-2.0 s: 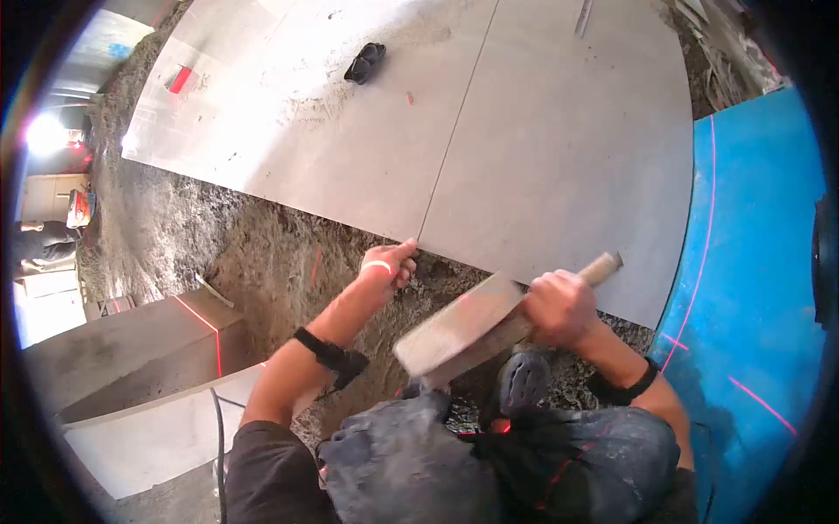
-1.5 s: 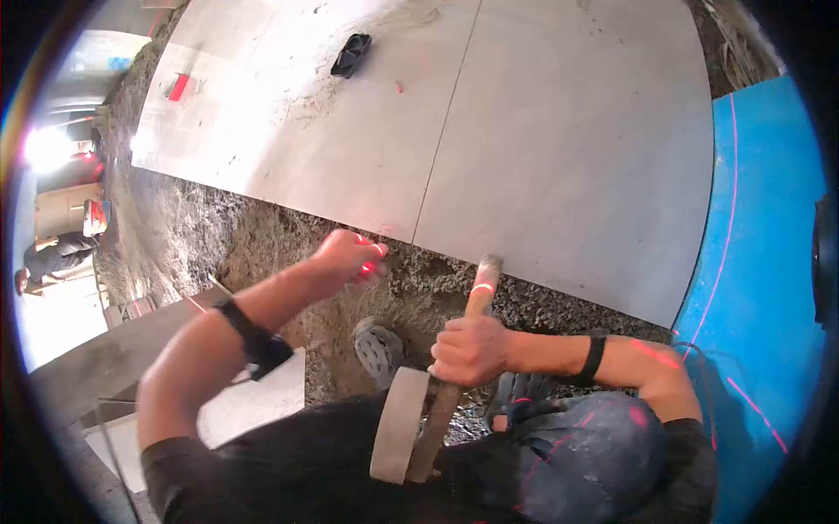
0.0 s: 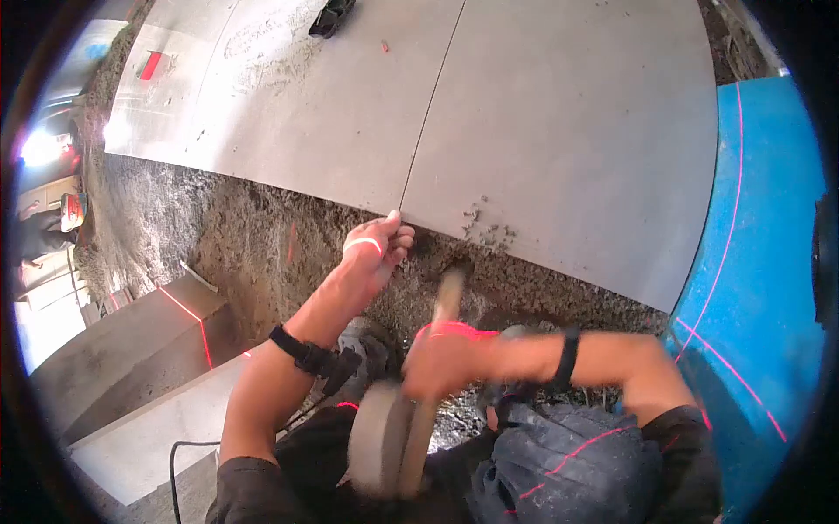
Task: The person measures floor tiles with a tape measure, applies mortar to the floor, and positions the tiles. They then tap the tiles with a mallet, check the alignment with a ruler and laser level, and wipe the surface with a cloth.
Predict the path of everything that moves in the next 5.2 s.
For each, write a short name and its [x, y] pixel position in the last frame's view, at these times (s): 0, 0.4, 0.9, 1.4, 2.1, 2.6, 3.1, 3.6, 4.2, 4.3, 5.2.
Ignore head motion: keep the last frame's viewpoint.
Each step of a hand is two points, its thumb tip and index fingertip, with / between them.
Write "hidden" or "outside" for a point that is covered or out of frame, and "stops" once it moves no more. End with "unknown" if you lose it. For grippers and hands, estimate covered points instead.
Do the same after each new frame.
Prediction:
round-headed tile mallet with wooden handle: [400, 422] [399, 420] [401, 395] [401, 399] [402, 441] [398, 397] [423, 348] [652, 240] [636, 317] [634, 318] [631, 353]
left hand: [394, 210]/[399, 220] [395, 211]/[399, 221] [396, 205]/[403, 221] [395, 209]/[401, 221] [396, 208]/[399, 221] [394, 212]/[400, 224] [402, 203]/[391, 216] [515, 356]/[542, 328] [411, 285]/[434, 243] [350, 285]/[351, 271] [393, 209]/[396, 222]
right hand: [423, 399]/[428, 388] [427, 387]/[428, 377] [437, 355]/[441, 343] [435, 367]/[441, 356] [416, 390]/[416, 378] [420, 356]/[425, 345] [490, 342]/[499, 332] [632, 278]/[630, 275] [615, 359]/[613, 370] [610, 362]/[610, 372] [601, 391]/[604, 388]

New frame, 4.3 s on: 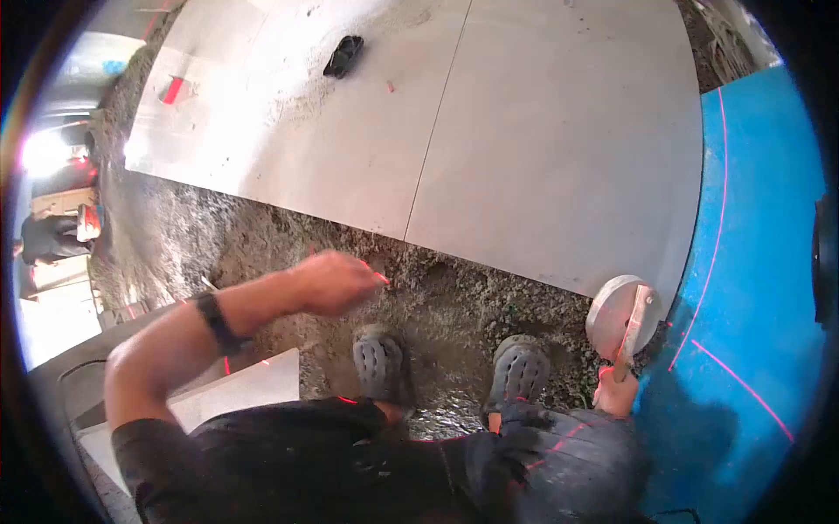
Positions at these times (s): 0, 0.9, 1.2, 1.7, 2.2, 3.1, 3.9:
round-headed tile mallet with wooden handle: [625, 325] [624, 360] [624, 359] [623, 361] [629, 356] [627, 356] [606, 241]
left hand: [362, 297]/[364, 285] [400, 232]/[403, 243] [405, 233]/[412, 241] [405, 233]/[411, 244] [407, 234]/[410, 245] [403, 233]/[405, 240] [407, 230]/[408, 248]
right hand: [603, 368]/[604, 377] [597, 397]/[601, 395] [594, 400]/[599, 390] [601, 389]/[603, 393] [603, 390]/[602, 396] [603, 381]/[605, 381] [596, 284]/[601, 296]

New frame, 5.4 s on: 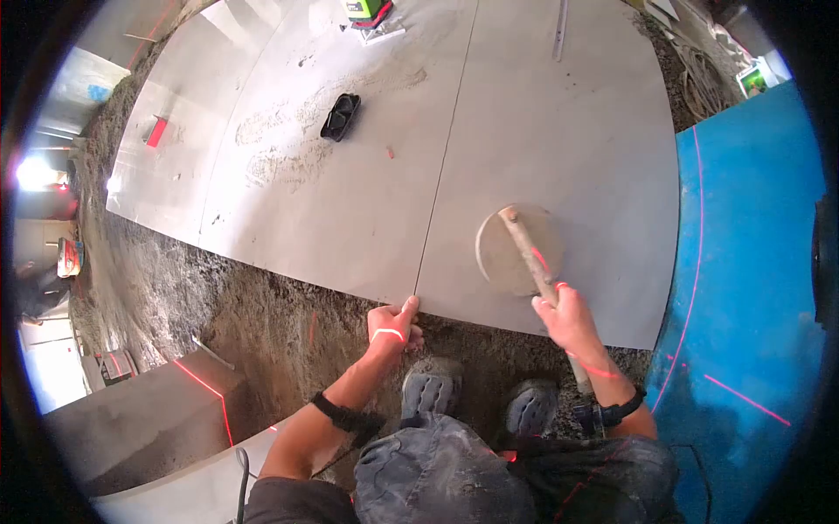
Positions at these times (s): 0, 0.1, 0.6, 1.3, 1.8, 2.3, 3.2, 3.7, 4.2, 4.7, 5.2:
round-headed tile mallet with wooden handle: [527, 258] [549, 247] [608, 202] [619, 201] stops
small red open cardboard box: [153, 131] [153, 131] [153, 131] [153, 131] [151, 130] [187, 136] [277, 198] stops
left hand: [415, 295]/[415, 319] [414, 296]/[409, 324] [321, 271]/[310, 272] [188, 172]/[178, 175] [165, 124]/[156, 122] [190, 146]/[188, 144] [277, 184]/[281, 194] [274, 188]/[278, 188] [371, 251]/[370, 245] [431, 183]/[435, 180] [428, 196]/[438, 192]
right hand: [538, 298]/[549, 301] [563, 289]/[573, 302] [632, 236]/[644, 229] [299, 176]/[288, 156] [285, 172]/[281, 150] [303, 168]/[293, 148] [611, 300]/[616, 299] [582, 292]/[588, 291] [583, 283]/[589, 284] stops

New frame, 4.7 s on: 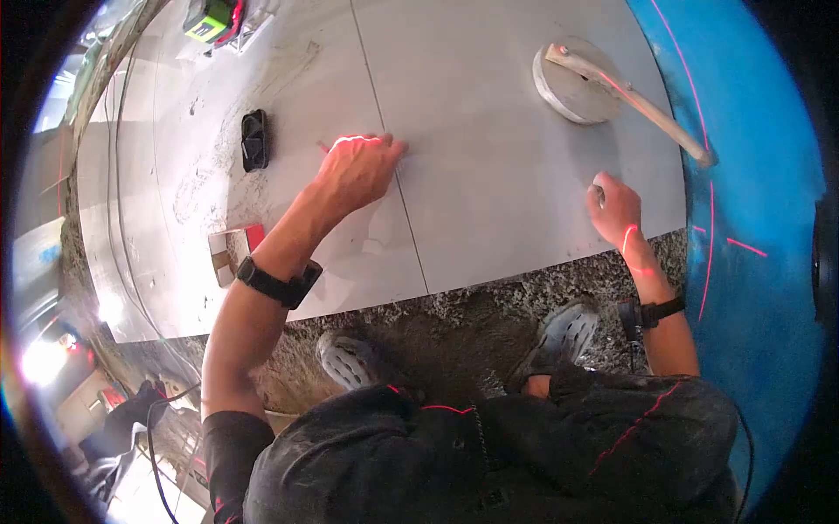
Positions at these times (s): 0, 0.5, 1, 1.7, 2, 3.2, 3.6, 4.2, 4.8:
left hand: [382, 160]/[384, 153] [385, 175]/[394, 164] [428, 320]/[432, 310] [418, 374]/[412, 369] [432, 299]/[425, 301] [414, 277]/[406, 217] [389, 276]/[388, 230] [238, 252]/[242, 242] [222, 254]/[222, 246]
right hand: [592, 189]/[599, 189] [593, 187]/[601, 190] [592, 187]/[601, 190] [590, 183]/[598, 184] [509, 258]/[513, 252] [431, 277]/[434, 274] [426, 278]/[426, 274] [433, 260]/[440, 250] [467, 213]/[468, 210]

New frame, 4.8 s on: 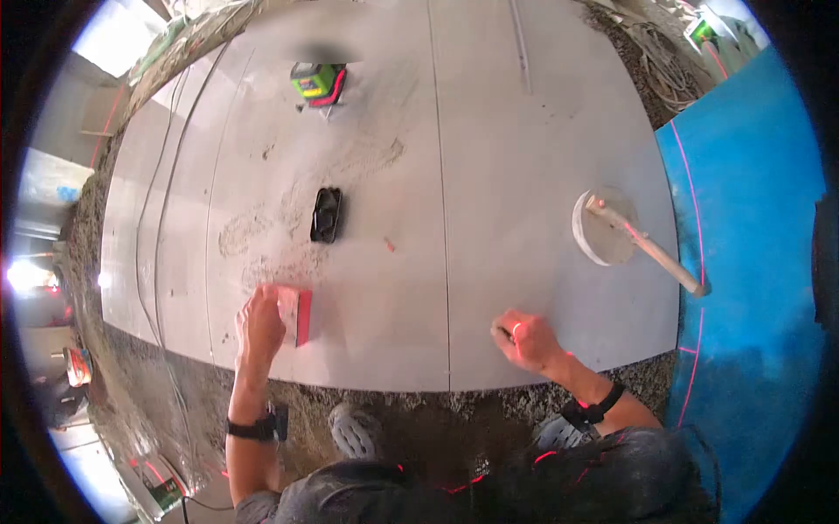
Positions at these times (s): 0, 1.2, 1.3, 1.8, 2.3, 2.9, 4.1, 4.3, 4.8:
small red open cardboard box: [288, 314] [288, 317] [288, 319] [256, 311] [250, 318] stops
left hand: [271, 306]/[273, 300] [276, 307]/[275, 312] [276, 318]/[274, 322] [251, 291]/[239, 282] [440, 118]/[424, 90] [433, 110]/[426, 86] [416, 120]/[415, 95] [431, 116]/[426, 90] [435, 115]/[427, 91]
right hand: [499, 331]/[500, 328] [386, 253]/[398, 241] [384, 248]/[396, 237] [522, 127]/[523, 119] [517, 121]/[517, 107] [404, 101]/[397, 92] [404, 237]/[399, 235] [444, 282]/[444, 279] [444, 283]/[447, 278]

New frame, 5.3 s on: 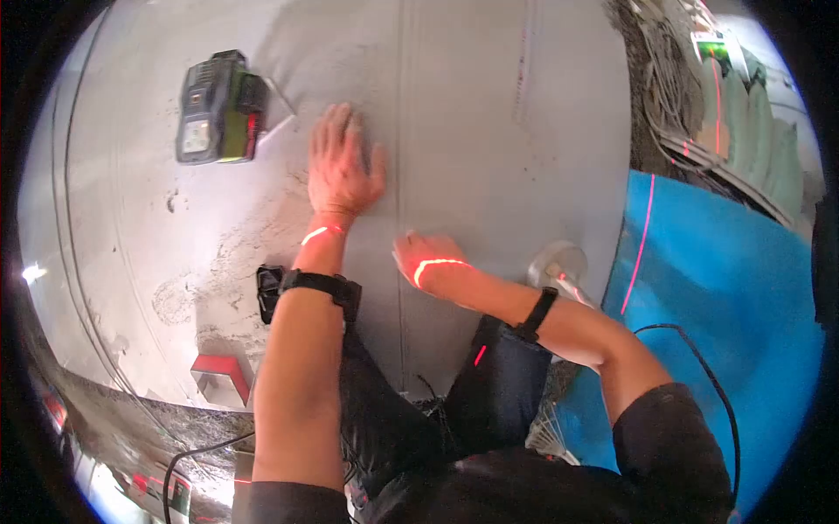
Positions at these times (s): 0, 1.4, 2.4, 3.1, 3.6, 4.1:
left hand: [375, 145]/[359, 112] [359, 136]/[354, 112] [370, 149]/[354, 116] [369, 151]/[354, 120] [371, 149]/[355, 120] [371, 156]/[354, 123]
right hand: [400, 256]/[409, 252] [399, 118]/[404, 121] outside outside outside unknown

